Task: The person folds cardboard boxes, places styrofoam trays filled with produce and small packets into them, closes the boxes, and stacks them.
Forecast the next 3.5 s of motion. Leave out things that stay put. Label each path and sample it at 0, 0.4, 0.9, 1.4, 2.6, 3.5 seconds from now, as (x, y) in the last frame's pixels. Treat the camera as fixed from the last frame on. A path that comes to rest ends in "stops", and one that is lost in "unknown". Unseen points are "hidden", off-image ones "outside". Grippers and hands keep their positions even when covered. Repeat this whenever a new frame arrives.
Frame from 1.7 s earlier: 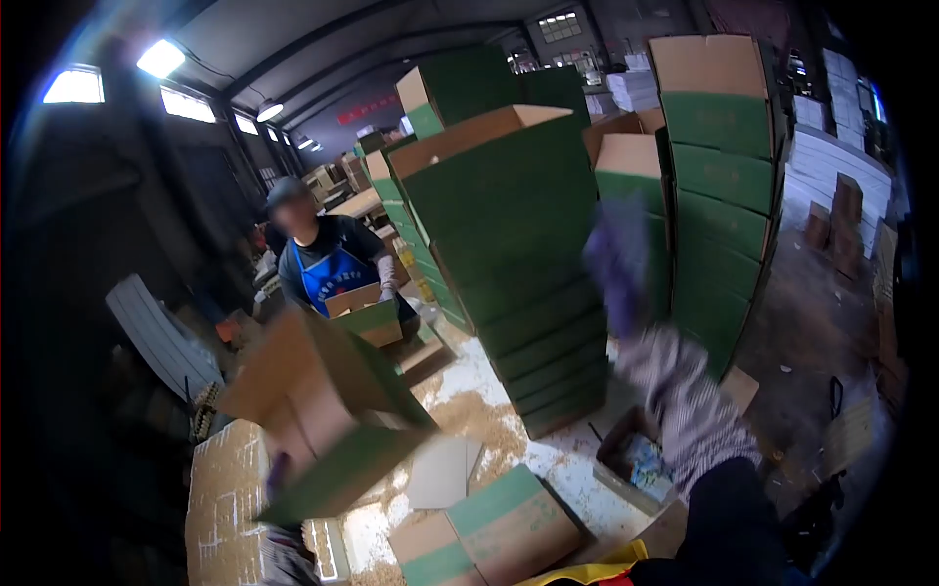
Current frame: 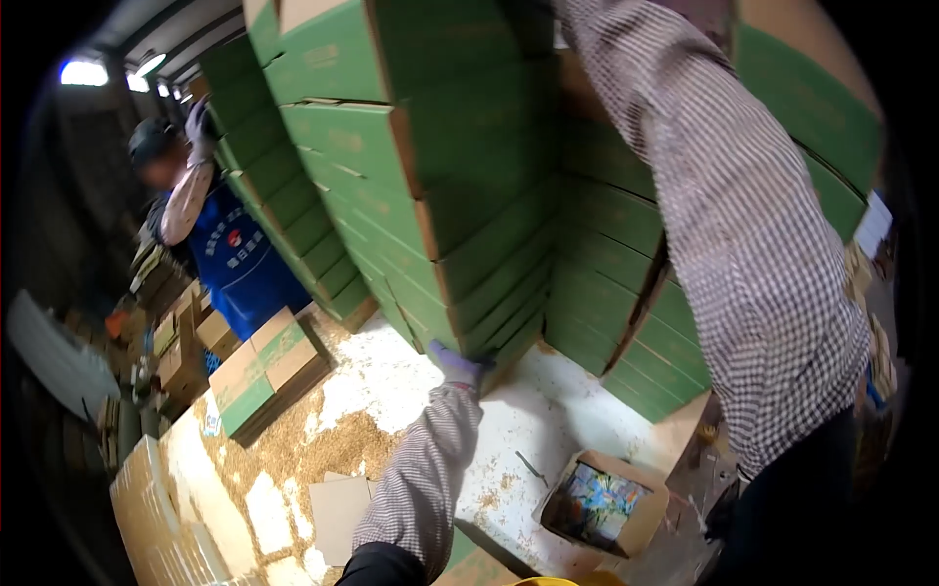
open green cardboard box: hidden (383, 29) (357, 28) (357, 28) hidden hidden
tall stack of green boxes: hidden (441, 247) (468, 256) (468, 256) (468, 256) hidden
flattened green and brown cardboard box: (472, 564) (472, 564) outside outside outside outside

